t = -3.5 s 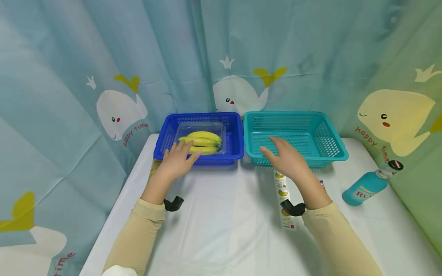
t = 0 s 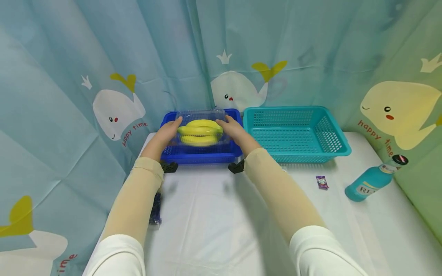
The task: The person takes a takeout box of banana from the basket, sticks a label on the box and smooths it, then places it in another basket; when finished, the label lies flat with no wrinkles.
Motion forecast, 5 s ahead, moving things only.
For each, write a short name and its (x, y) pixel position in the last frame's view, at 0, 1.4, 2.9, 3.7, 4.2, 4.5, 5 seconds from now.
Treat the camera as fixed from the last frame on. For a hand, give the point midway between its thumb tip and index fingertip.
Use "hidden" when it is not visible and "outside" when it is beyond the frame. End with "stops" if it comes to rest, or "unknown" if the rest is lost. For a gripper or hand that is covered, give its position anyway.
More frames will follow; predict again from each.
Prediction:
clear plastic box of bananas: (200, 129) (230, 143) (240, 185) stops
left hand: (187, 119) (206, 135) (220, 170) (218, 170) (221, 174) (255, 201) (290, 241)
right hand: (230, 118) (270, 126) (276, 166) (272, 167) (279, 168) (286, 174) (291, 190)

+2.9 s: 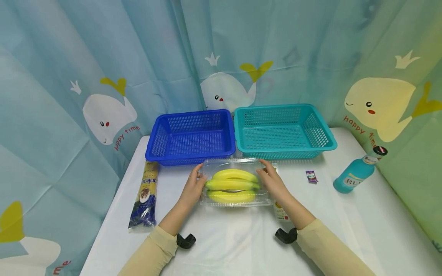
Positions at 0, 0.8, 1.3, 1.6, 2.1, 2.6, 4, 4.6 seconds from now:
left hand: (213, 169) (211, 169) (214, 173) (247, 196) (282, 233) (288, 230) unknown
right hand: (267, 163) (263, 164) (270, 164) (276, 170) (282, 185) (285, 195) stops

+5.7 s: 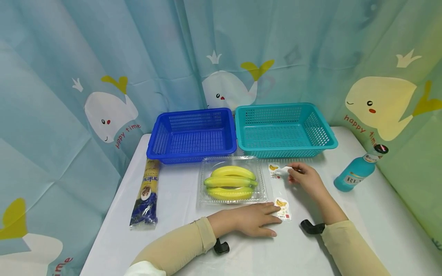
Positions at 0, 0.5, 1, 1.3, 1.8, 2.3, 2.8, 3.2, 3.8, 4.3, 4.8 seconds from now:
white banana label sticker: (285, 170) (283, 169) (281, 170) (279, 170) (274, 165) (263, 162) (258, 161) (255, 160) (248, 158) (241, 160) (235, 167)
left hand: (287, 229) (289, 233) (254, 189) (225, 166) (209, 162) (207, 161) (210, 164) stops
right hand: (296, 167) (295, 167) (291, 170) (289, 170) (282, 165) (273, 162) (266, 160) (263, 159) (256, 157) (248, 160) (242, 168)

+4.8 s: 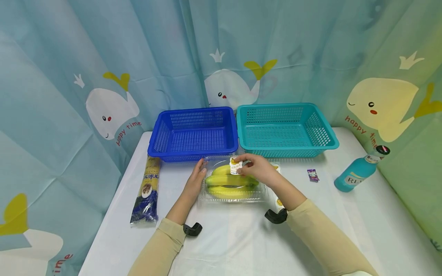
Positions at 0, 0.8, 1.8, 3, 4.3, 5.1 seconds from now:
left hand: (212, 163) (212, 163) (213, 163) (212, 163) (232, 170) (236, 174)

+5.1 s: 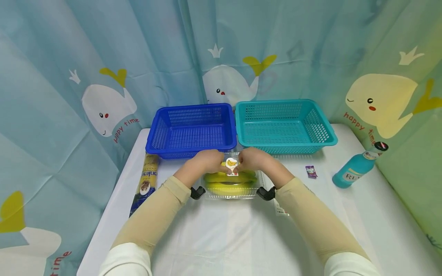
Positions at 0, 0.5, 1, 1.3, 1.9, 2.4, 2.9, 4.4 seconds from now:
left hand: (234, 171) (234, 166) (234, 162) (233, 161) (231, 160) (217, 155) (211, 158) (210, 161)
right hand: (248, 170) (248, 166) (247, 163) (247, 162) (248, 162) (256, 159) (268, 155) (269, 158)

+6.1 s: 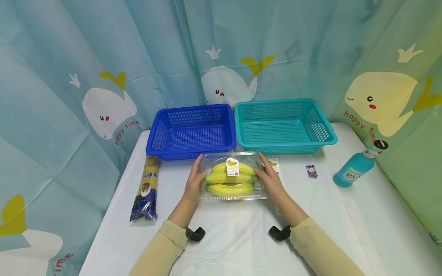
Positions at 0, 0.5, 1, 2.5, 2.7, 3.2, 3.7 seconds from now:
clear plastic box of bananas: (232, 176) (233, 175) (234, 174) (249, 142) (252, 138) (261, 128) (266, 123)
white banana label sticker: (233, 166) (234, 165) (235, 164) (250, 132) (253, 128) (262, 117) (266, 110)
left hand: (211, 163) (212, 162) (212, 161) (225, 127) (228, 122) (236, 116) (241, 111)
right hand: (266, 160) (268, 159) (270, 157) (289, 126) (295, 123) (306, 116) (310, 114)

